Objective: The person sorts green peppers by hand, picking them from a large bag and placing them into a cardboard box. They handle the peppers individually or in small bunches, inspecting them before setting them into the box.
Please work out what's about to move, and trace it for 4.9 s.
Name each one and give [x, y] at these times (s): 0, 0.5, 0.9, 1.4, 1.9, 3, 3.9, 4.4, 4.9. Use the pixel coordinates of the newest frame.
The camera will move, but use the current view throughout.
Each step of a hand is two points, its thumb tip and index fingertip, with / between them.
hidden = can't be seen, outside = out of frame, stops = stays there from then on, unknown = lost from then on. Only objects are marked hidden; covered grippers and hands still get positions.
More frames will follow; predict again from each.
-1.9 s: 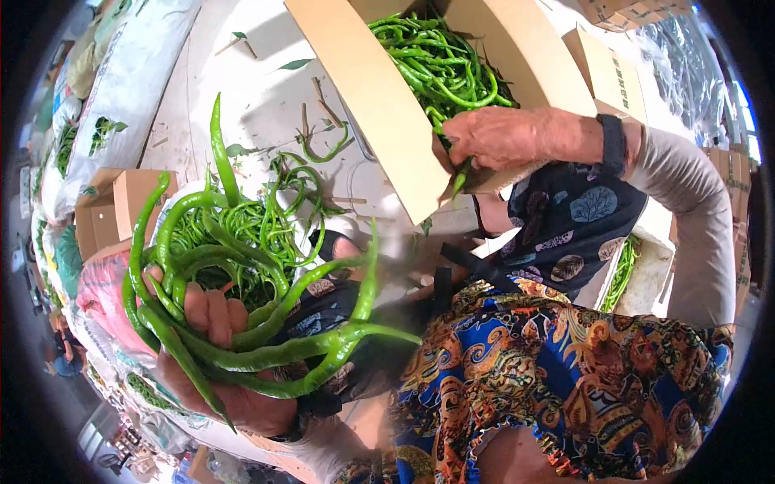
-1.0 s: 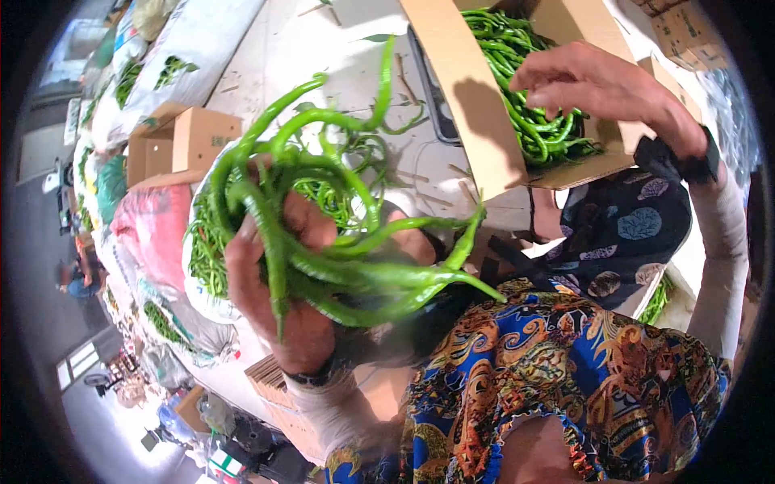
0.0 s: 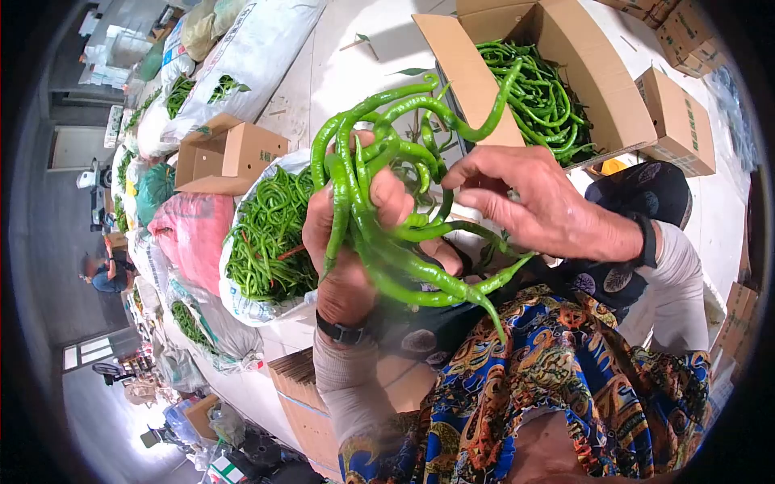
bunch of curly green peppers: [381, 181] [385, 174] [380, 171] [377, 171] [413, 167] [436, 165] [458, 175] [399, 165] [420, 158]
long thin green pepper: [442, 227] [432, 228] [430, 185] [491, 156] [522, 163] [519, 172] [567, 145] [605, 94] hidden
long green pepper: [418, 266] [418, 262] [430, 232] [421, 214] [445, 182] [472, 197] [538, 132] [608, 89] hidden
long curved green pepper: [424, 298] [429, 302] [434, 285] [436, 258] [455, 252] hidden [511, 248] [486, 255] [472, 244]
left hand: [335, 177]/[366, 133] [311, 168]/[360, 122] [342, 160]/[374, 125] [338, 158]/[364, 121] [406, 154]/[416, 133] [431, 155]/[424, 130] [459, 182]/[454, 139] [377, 171]/[382, 134] [399, 162]/[412, 141]
right hand: [471, 197]/[465, 182] [438, 222]/[438, 199] [450, 222]/[444, 196] [493, 160]/[471, 171] [470, 216]/[465, 194] [460, 221]/[480, 213] [541, 155]/[522, 150] [600, 33]/[597, 43] [518, 227]/[507, 183]

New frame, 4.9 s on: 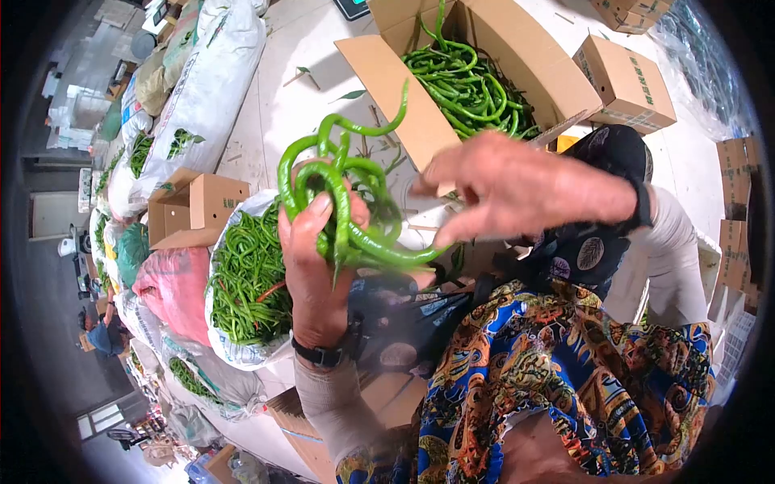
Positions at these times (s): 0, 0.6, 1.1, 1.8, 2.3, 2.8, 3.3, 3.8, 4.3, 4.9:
bunch of curly green peppers: [339, 188] [341, 187] [358, 186] [343, 151] [394, 145] [471, 109] [482, 141] [503, 88] [504, 121] [504, 121]
long curved green pepper: [406, 258] [630, 86] hidden hidden hidden hidden hidden hidden hidden hidden
left hand: [318, 196]/[331, 172] [339, 199]/[329, 149] [318, 206]/[352, 142] [356, 194]/[316, 153] [425, 205]/[425, 171] [470, 246]/[460, 207] [419, 216]/[422, 140] [341, 187]/[352, 151] [333, 217]/[334, 205] [417, 230]/[405, 230]
right hand: [445, 232]/[431, 190] [623, 140]/[624, 124] [682, 176]/[679, 177] [388, 234]/[376, 215] [401, 183]/[369, 145] [512, 102]/[471, 80] [480, 150]/[455, 109] [524, 58]/[484, 46] [520, 61]/[517, 59] [429, 43]/[428, 30]

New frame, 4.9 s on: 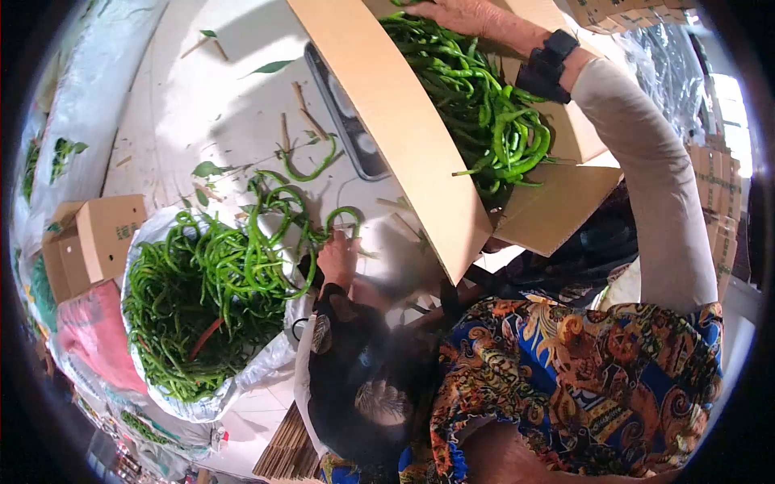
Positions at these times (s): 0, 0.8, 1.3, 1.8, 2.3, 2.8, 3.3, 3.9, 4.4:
hooked green pepper: [345, 214] [310, 268] [268, 303] hidden hidden hidden hidden hidden hidden
handful of green peppers: hidden hidden hidden hidden [198, 274] [194, 248] [202, 254] [149, 315] [129, 390]
left hand: [356, 240]/[342, 241] [332, 276]/[335, 268] [287, 300]/[291, 289] [252, 296]/[240, 284] [255, 281]/[235, 272] [225, 255]/[194, 239] [220, 260]/[194, 254] [166, 321]/[149, 315] [135, 392]/[112, 366]
right hand: [409, 12]/outside [534, 153]/[508, 103] [560, 117]/[539, 86] [445, 321]/[418, 309] [428, 296]/[409, 287] [429, 289]/[413, 277] [431, 288]/[411, 277] [434, 302]/[398, 295] [419, 304]/[403, 291]

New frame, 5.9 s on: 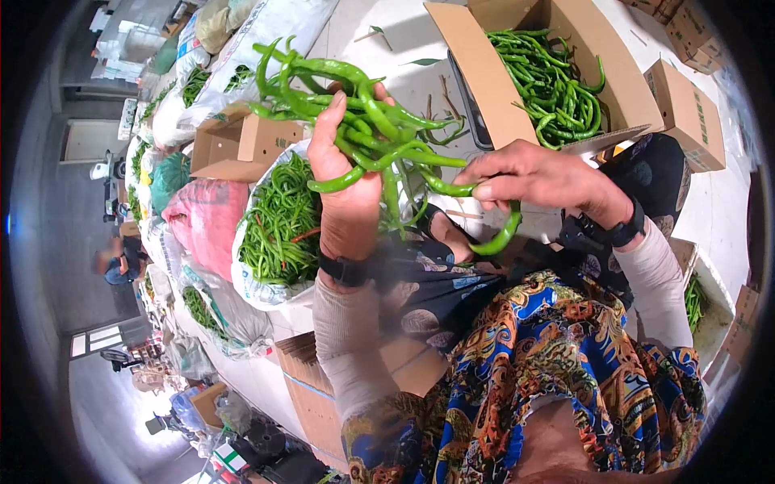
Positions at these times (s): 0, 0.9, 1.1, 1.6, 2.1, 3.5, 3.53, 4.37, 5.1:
handful of green peppers: [351, 121] [361, 119] [353, 130] [345, 141] [374, 140] [468, 125] [466, 124] [540, 153] [498, 133]
curved green pepper: [499, 203] [565, 66] hidden hidden hidden hidden hidden hidden hidden
long arched green pepper: [406, 117] [409, 95] [425, 70] [472, 65] [545, 32] hidden hidden hidden hidden
bent green pepper: hidden hidden hidden hidden hidden [608, 176] [623, 158] hidden hidden
thick curved green pepper: hidden hidden hidden hidden hidden hidden hidden [507, 128] [617, 138]
hook-shaped green pepper: [345, 181] [346, 195] hidden hidden hidden [412, 195] [412, 191] [453, 199] [433, 183]
left hand: [330, 104]/[349, 83] [344, 109]/[373, 86] [342, 133]/[354, 91] [342, 163]/[362, 104] [372, 157]/[391, 112] [481, 143]/[482, 107] [477, 139]/[477, 105] [542, 186]/[552, 131] [508, 144]/[516, 112]
right hand: [481, 194]/[465, 202] [581, 23]/[567, 10] [535, 40]/[515, 30] [481, 88]/[495, 101] [540, 41]/[540, 53] [638, 137]/[628, 119] [655, 128]/[647, 111] [636, 156]/[623, 133] [620, 147]/[623, 136]

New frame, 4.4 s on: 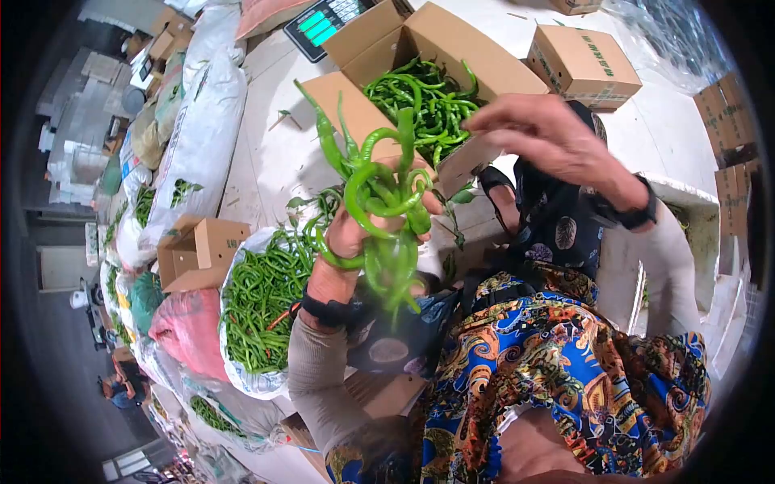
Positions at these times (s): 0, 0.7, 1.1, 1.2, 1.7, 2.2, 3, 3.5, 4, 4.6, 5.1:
handful of green peppers: [381, 194] [365, 185] [437, 188] [428, 178] [390, 178] [370, 180] [372, 180] [341, 192] [320, 191] [319, 193] [326, 189]
thick curved green pepper: [361, 181] [470, 136] [532, 156] [513, 164] [684, 190] hidden hidden hidden hidden hidden hidden
few curled green peppers: hidden hidden hidden hidden hidden [378, 145] [410, 169] [433, 130] [436, 66] hidden hidden
small bunch of slender green peppers: hidden hidden hidden hidden hidden hidden hidden hidden hidden [341, 188] [386, 122]
hook-shaped green pepper: [337, 259] [333, 248] [392, 253] [388, 245] [363, 237] [348, 247] [352, 246] [335, 241] [320, 251] [317, 251] [327, 256]
left hand: [400, 219]/[415, 160] [380, 190]/[386, 156] [460, 209]/[460, 176] [454, 190]/[460, 165] [406, 170]/[411, 147] [377, 167]/[394, 143] [386, 172]/[404, 167] [351, 174]/[356, 163] [329, 175]/[336, 163] [317, 169]/[326, 149] [347, 177]/[347, 147]
right hand: [499, 141]/[481, 126] [472, 143]/[479, 129] [541, 167]/[542, 158] [518, 175]/[524, 156] [685, 166]/[689, 164] [418, 211]/[434, 207] [402, 176]/[393, 156] [396, 133]/[403, 120] [411, 10]/[405, 17] [362, 185]/[382, 197] [373, 119]/[373, 128]

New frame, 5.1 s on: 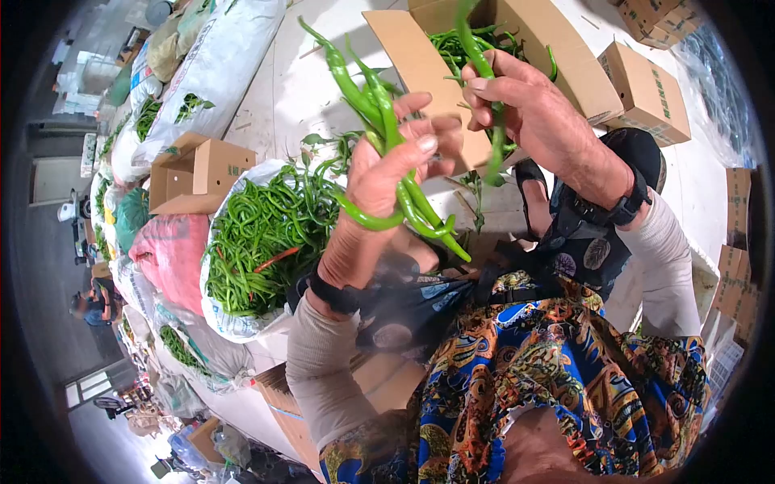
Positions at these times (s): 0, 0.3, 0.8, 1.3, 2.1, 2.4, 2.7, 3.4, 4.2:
handful of green peppers: [387, 139] [433, 125] [402, 135] [415, 122] [458, 115] [465, 109] [450, 97] [434, 108] [413, 89]
small bunch of slender green peppers: [487, 85] [452, 114] [458, 138] [494, 133] [489, 125] [495, 112] [482, 109] [474, 131] [489, 116]
hook-shaped green pepper: [369, 220] [406, 114] [361, 104] [388, 106] [440, 80] [421, 67] [416, 85] [413, 119] [380, 113]
left hand: [424, 133]/[423, 96] [460, 155]/[441, 113] [406, 115]/[406, 101] [422, 139]/[426, 112] [433, 129]/[430, 98] [415, 114]/[407, 93] [449, 120]/[441, 109] [456, 127]/[460, 123] [447, 120]/[436, 107]
right hand: [476, 76]/[466, 86] [423, 138]/[422, 140] [435, 137]/[439, 144] [480, 143]/[459, 146] [464, 84]/[445, 89] [478, 49]/[449, 64] [470, 48]/[427, 59] [449, 81]/[416, 95] [469, 70]/[462, 71]

